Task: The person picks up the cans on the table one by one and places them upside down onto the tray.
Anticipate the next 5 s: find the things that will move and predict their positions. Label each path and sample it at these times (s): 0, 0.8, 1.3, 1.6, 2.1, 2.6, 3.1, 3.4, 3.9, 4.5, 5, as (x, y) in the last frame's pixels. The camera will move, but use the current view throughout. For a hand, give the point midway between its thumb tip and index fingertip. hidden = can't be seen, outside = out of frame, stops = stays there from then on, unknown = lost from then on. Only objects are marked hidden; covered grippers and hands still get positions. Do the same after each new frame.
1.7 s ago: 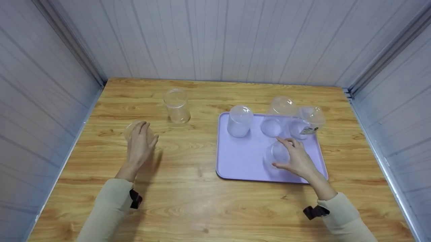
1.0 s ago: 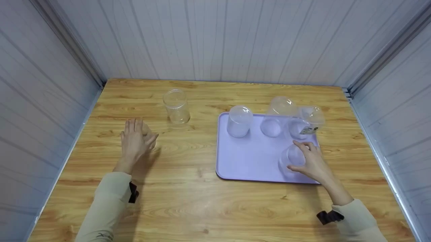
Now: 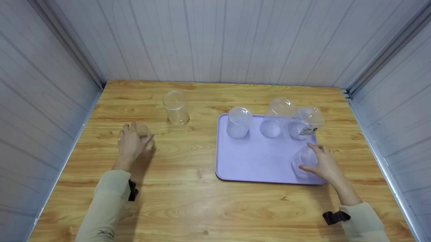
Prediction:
medium clear plastic can: (141, 138) (142, 139) (146, 139) (151, 138) (158, 140) (171, 139) (181, 139) (187, 141) (196, 145) (208, 148) (221, 151)
left hand: (141, 127) (140, 129) (143, 127) (147, 126) (153, 129) (165, 130) (174, 131) (179, 132) (187, 135) (199, 137) (210, 140)
right hand: (302, 154) (304, 154) (303, 154) (303, 153) (304, 150) (301, 145) (294, 140) (289, 139) (277, 143) (261, 147) (255, 151)

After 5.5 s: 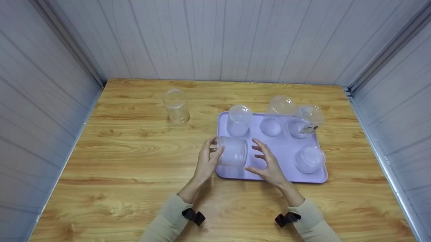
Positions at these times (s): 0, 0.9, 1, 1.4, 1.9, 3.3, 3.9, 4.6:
medium clear plastic can: (230, 152) (239, 152) (239, 152) (240, 152) (247, 155) (271, 158) (274, 158) (273, 155)
left hand: (218, 140) (226, 140) (226, 141) (220, 136) (208, 127) (177, 98) (173, 94) (176, 93)
right hand: (248, 152) (246, 150) (246, 150) (247, 149) (250, 150) (267, 152) stops

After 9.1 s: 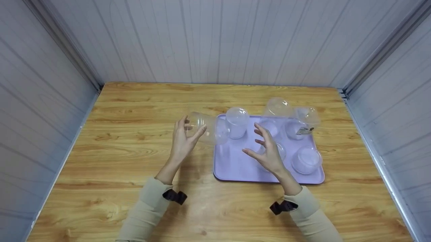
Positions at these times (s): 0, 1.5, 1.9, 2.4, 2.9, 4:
tall clear plastic can: (207, 128) (232, 141) (233, 142) (235, 142) (240, 146) (237, 151)
left hand: (194, 119) (212, 132) (214, 133) (213, 134) (206, 134) (204, 127)
right hand: (248, 135) (243, 139) (244, 139) (245, 138) (241, 140) (231, 144)

